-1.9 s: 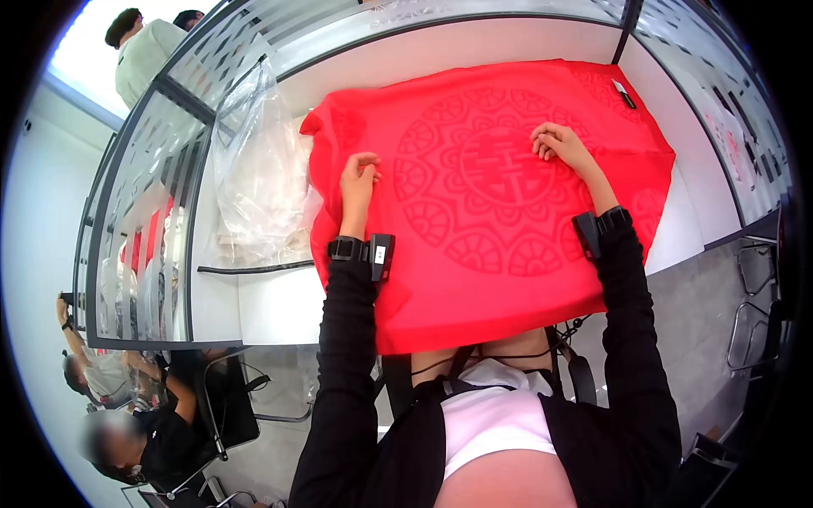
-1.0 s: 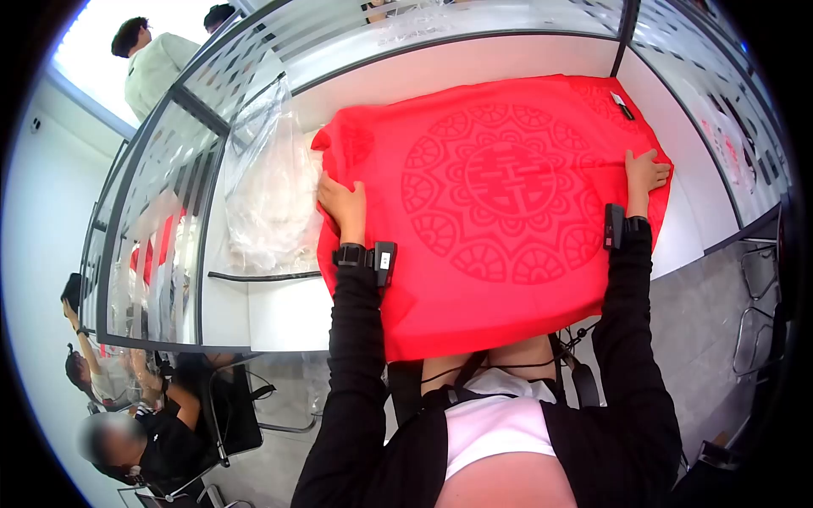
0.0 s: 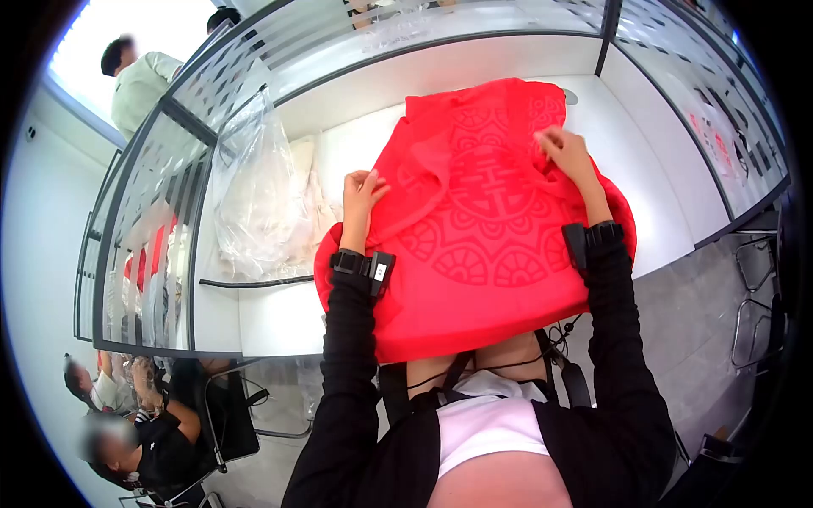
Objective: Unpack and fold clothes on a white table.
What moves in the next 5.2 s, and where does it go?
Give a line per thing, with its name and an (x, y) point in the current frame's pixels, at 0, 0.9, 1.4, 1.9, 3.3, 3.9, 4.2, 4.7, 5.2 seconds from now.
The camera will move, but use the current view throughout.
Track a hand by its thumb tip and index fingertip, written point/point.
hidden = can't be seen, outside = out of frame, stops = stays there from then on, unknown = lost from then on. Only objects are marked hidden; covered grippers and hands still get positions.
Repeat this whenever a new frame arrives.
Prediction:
left hand: (379, 175)/(373, 169) (454, 197)/(462, 164) (452, 193)/(453, 172) (447, 179)/(447, 164) (447, 179)/(447, 165) (447, 179)/(445, 164) (446, 179)/(443, 160) (445, 178)/(442, 159) (404, 163)/(394, 140)
right hand: (538, 137)/(546, 142) (511, 139)/(523, 118) (520, 137)/(512, 122) (514, 138)/(512, 128) (512, 139)/(511, 129) (511, 139)/(511, 130) (510, 141)/(511, 130) (523, 116)/(525, 103) (526, 148)/(531, 124)

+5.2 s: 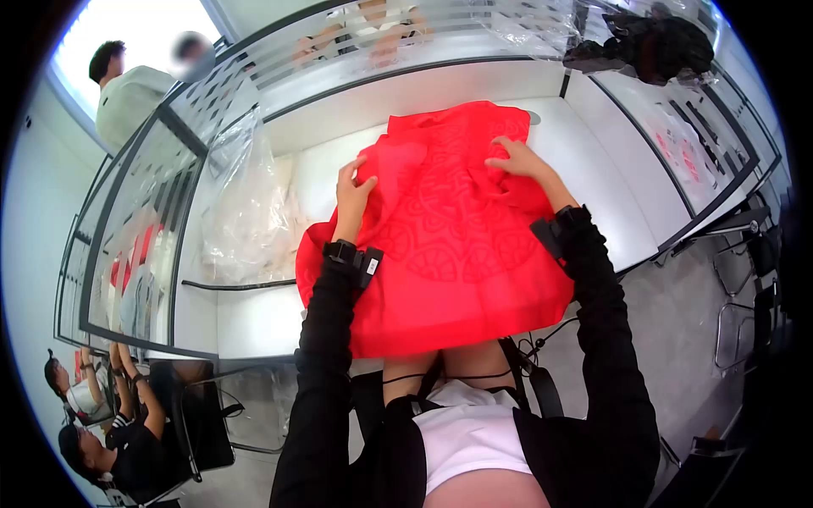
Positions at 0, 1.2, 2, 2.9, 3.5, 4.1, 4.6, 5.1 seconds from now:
red patterned towel: (442, 231) (435, 243) (439, 238) (428, 238) (418, 229) (428, 233) stops
black long-sleeved garment: (652, 48) (447, 112) (532, 100) (553, 142) stops
crinkled clear garment bag with black print: (582, 30) (419, 121) (544, 97) (555, 147) stops
left hand: (374, 178)/(365, 158) (371, 223)/(379, 217) (369, 224)/(378, 216) (295, 213)/(297, 208) (348, 211)/(333, 166) (411, 177)/(410, 148) (422, 173)/(427, 144) (424, 171)/(426, 153)
right hand: (486, 164)/(492, 143) (429, 185)/(438, 173) (584, 134)/(585, 134) (454, 205)/(453, 190) (460, 160)/(452, 145) (430, 170)/(435, 155) (431, 172)/(434, 156) (426, 173)/(426, 163)

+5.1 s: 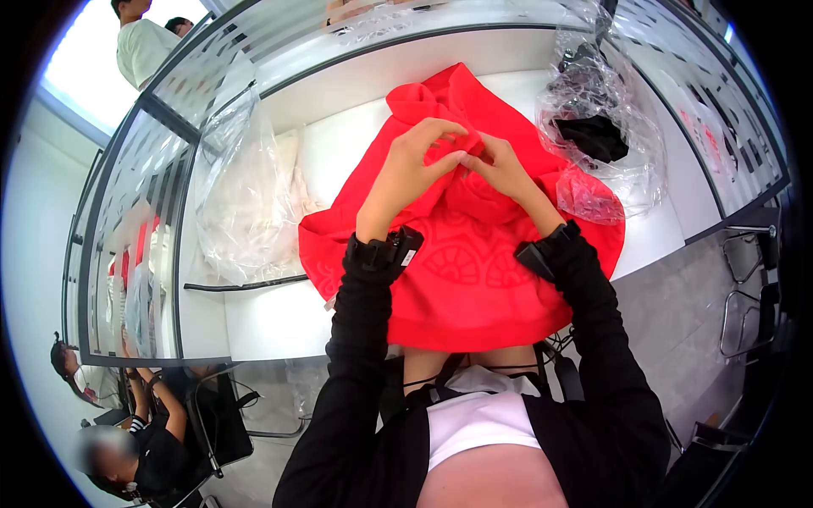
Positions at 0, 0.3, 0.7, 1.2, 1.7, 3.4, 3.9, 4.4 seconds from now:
left hand: (461, 156)/(464, 134) (468, 168)/(462, 147) (464, 172)/(458, 153) (444, 167)/(454, 153) (417, 132)/(406, 117) unknown
right hand: (459, 155)/(458, 143) (465, 166)/(457, 156) (467, 173)/(460, 171) (452, 168)/(458, 165) (492, 190)/(459, 177) unknown

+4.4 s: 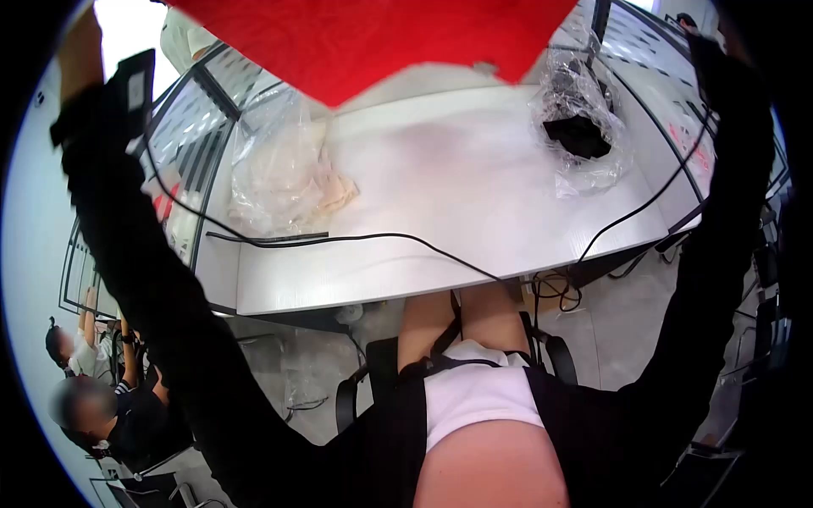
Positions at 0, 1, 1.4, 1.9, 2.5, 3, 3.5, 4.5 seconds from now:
red patterned towel: hidden (441, 203) (436, 174) (439, 168) (441, 176) (442, 186) (443, 206) (436, 212)

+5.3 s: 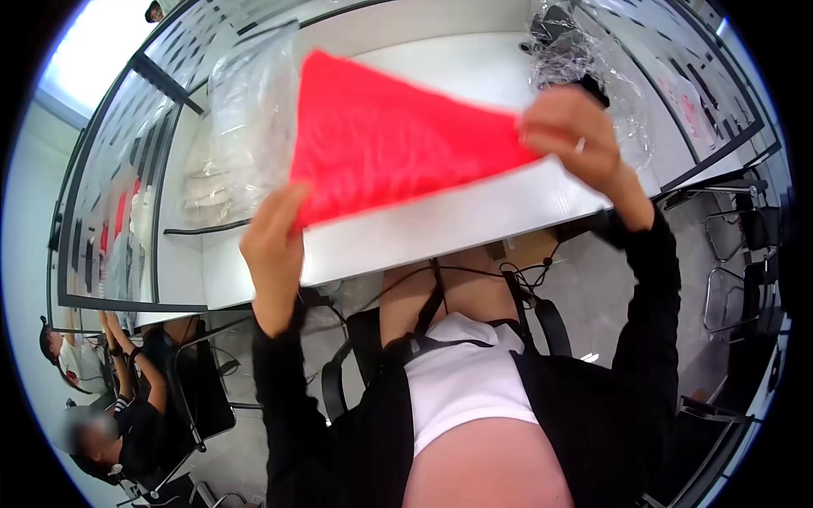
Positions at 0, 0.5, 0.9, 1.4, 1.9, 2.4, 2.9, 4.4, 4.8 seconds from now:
red patterned towel: (387, 140) (386, 90) (401, 115) (415, 153) (419, 154) (416, 152) (415, 151) hidden hidden
clear zip bag with black strip: (254, 112) (254, 112) (254, 112) (254, 112) (254, 112) (304, 90) (108, 160) hidden hidden
left hand: (293, 216)/(310, 185) (288, 73)/(287, 63) (309, 196)/(323, 172) (315, 144)/(309, 132) (340, 180)/(322, 161) (277, 138)/(289, 129) (207, 106)/(176, 85) (380, 135)/(389, 139) (368, 130)/(379, 131)
right hand: (539, 129)/(531, 124) (495, 17)/(491, 3) (536, 126)/(523, 117) (512, 98)/(507, 87) (488, 136)/(496, 117) (485, 137)/(494, 119) (474, 137)/(495, 104) (557, 130)/(555, 124) (577, 107)/(578, 87)

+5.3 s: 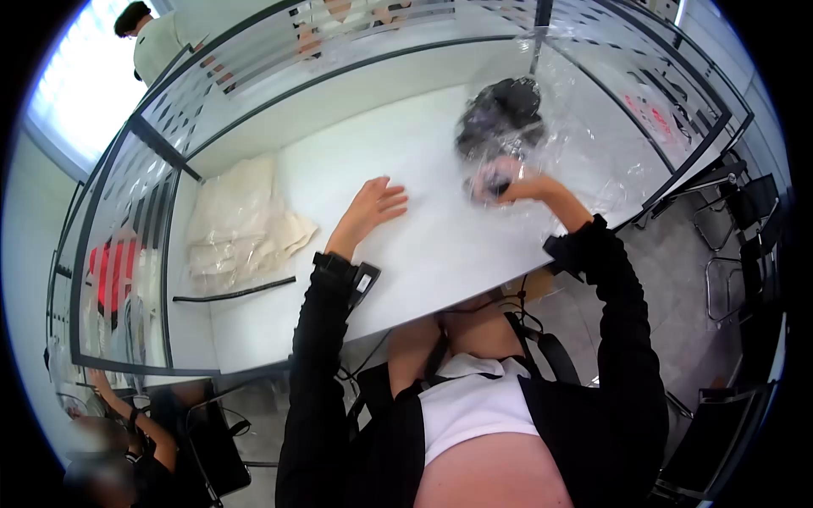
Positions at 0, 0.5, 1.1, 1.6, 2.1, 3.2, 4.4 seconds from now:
black long-sleeved garment: (502, 131) (333, 180) (380, 200) (421, 185) (489, 181) (488, 174) (495, 173)
crinkled clear garment bag with black print: (527, 140) (323, 184) (262, 213) (251, 198) (216, 200) (231, 217) (217, 229)
left hand: (381, 177)/(392, 180) (235, 188)/(252, 186) (200, 208)/(165, 219) (260, 239)/(267, 228) (191, 259)/(200, 237) (349, 253)/(356, 209) (256, 251)/(256, 240)
right hand: (492, 206)/(478, 187) (526, 208)/(515, 193) (505, 144)/(503, 115) (478, 154)/(465, 151) (538, 149)/(527, 142) (474, 192)/(449, 163) (508, 170)/(494, 155)

